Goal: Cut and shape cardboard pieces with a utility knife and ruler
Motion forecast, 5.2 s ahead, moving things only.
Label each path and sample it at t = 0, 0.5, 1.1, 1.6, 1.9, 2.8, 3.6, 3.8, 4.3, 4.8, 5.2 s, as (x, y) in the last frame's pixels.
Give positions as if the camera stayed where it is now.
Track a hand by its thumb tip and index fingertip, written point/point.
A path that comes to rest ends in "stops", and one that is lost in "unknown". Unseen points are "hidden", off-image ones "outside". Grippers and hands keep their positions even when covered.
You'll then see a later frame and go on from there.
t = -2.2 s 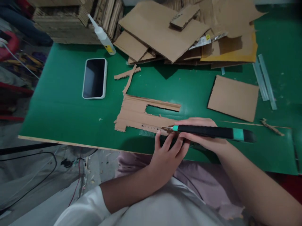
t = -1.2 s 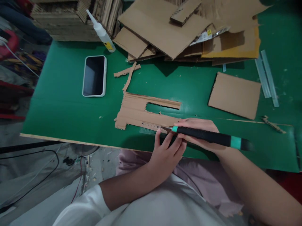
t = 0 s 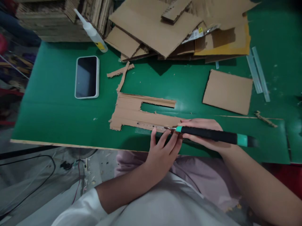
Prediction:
black and green utility knife: (212, 135) (215, 135) (222, 137) (225, 137) (229, 137) (238, 140) (250, 142) (255, 143) (258, 143) (267, 144) (274, 142)
right hand: (185, 135)/(179, 127) (188, 137)/(181, 129) (193, 137)/(186, 129) (195, 138)/(189, 129) (198, 138)/(191, 129) (206, 140)/(200, 130) (216, 142)/(208, 132) (219, 142)/(212, 132) (223, 142)/(216, 133) (230, 141)/(225, 133) (238, 136)/(232, 130)

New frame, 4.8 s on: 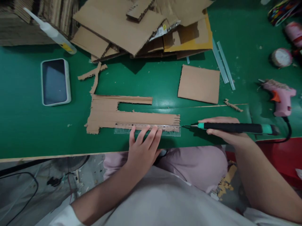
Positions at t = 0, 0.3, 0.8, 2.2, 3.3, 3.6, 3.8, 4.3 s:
black and green utility knife: (232, 127) (237, 125) (238, 126) (170, 125) (198, 128) (200, 128) (201, 127) (209, 127)
clear plastic ruler: (147, 129) (147, 133) (127, 137) (105, 104) stops
left hand: (161, 144)/(161, 130) (159, 147)/(161, 139) (131, 138)/(141, 138) (130, 130)/(132, 123) stops
right hand: (205, 130)/(200, 123) (210, 124)/(205, 119) (212, 125)/(206, 117) (148, 130)/(144, 123) (175, 132)/(170, 124) (177, 132)/(171, 124) (178, 131)/(173, 124) (183, 131)/(178, 123)

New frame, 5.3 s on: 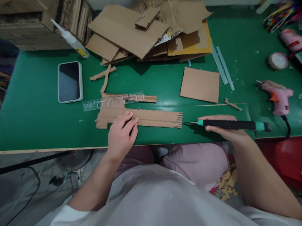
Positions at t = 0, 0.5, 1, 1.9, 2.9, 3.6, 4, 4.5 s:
black and green utility knife: (229, 125) (224, 148) (206, 159) (188, 124) (189, 122) (198, 122) (205, 123) (189, 122)
left hand: (136, 125)/(139, 120) (176, 144)/(180, 131) (174, 141)/(178, 140) (165, 140)/(168, 127) (163, 137)/(167, 127) (164, 137)/(166, 127) (163, 137)/(166, 127) (139, 132)/(141, 123)
right hand: (204, 127)/(200, 120) (189, 145)/(186, 134) (211, 150)/(196, 147) (188, 129)/(194, 125) (188, 126)/(193, 121) (195, 126)/(201, 121) (204, 127)/(210, 123) unknown

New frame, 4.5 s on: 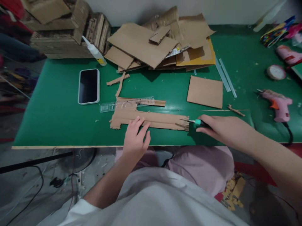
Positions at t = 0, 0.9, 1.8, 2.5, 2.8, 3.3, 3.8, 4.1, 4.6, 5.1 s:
black and green utility knife: (196, 126) (169, 123) (177, 124) (188, 125) (193, 126) (208, 128) (201, 127) (172, 124) stops

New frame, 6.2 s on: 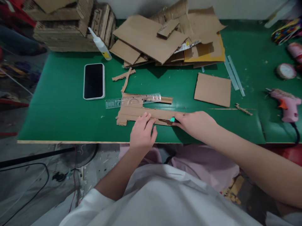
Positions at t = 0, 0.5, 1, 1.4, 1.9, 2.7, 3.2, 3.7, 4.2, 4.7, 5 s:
black and green utility knife: (176, 120) (176, 120) (175, 120) (175, 121) (178, 121) (185, 122) (196, 123) (216, 126) (234, 129) (188, 148) (178, 148)
long notched cardboard piece: (149, 112) (149, 113) (149, 113) (149, 113) (149, 112) (149, 113) (150, 114) (150, 114) (151, 113) (156, 110) (155, 110)
left hand: (155, 127)/(157, 120) (155, 127)/(157, 120) (155, 127)/(156, 120) (155, 127)/(156, 120) (155, 127)/(156, 120) (154, 127)/(156, 120) (155, 127)/(156, 120) (155, 127)/(156, 120) (156, 124)/(158, 119) (161, 118)/(161, 117) (161, 118)/(160, 117)
right hand: (175, 123)/(180, 119) (175, 123)/(180, 119) (174, 123)/(180, 120) (175, 123)/(180, 120) (177, 124)/(183, 120) (186, 124)/(190, 121) (196, 126)/(198, 120) (212, 129)/(219, 126) (220, 131)/(226, 133) (176, 132)/(174, 129) (171, 130)/(170, 117)

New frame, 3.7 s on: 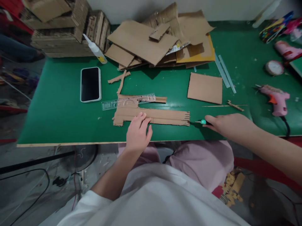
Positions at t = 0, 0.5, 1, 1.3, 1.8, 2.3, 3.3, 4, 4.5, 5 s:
black and green utility knife: (208, 122) (223, 124) (178, 143) (168, 143) (160, 145) (162, 151) (213, 122) stops
long notched cardboard piece: (145, 114) (146, 113) (151, 109) (150, 109) (150, 109) (150, 110) (156, 103) (156, 104) (156, 105) (156, 109)
left hand: (150, 126)/(152, 119) (151, 123)/(153, 119) (156, 117)/(156, 116) (156, 117)/(155, 116) (156, 117)/(155, 116) (157, 117)/(156, 117) (159, 115)/(158, 104) (157, 116)/(158, 104) (157, 116)/(159, 105) (159, 120)/(160, 109)
right hand: (206, 126)/(212, 123) (212, 127)/(219, 129) (170, 130)/(169, 127) (164, 128)/(164, 116) (160, 128)/(163, 114) (162, 131)/(160, 117) (180, 109)/(180, 107) (166, 111)/(167, 107) (163, 112)/(167, 107) (192, 119)/(191, 117)

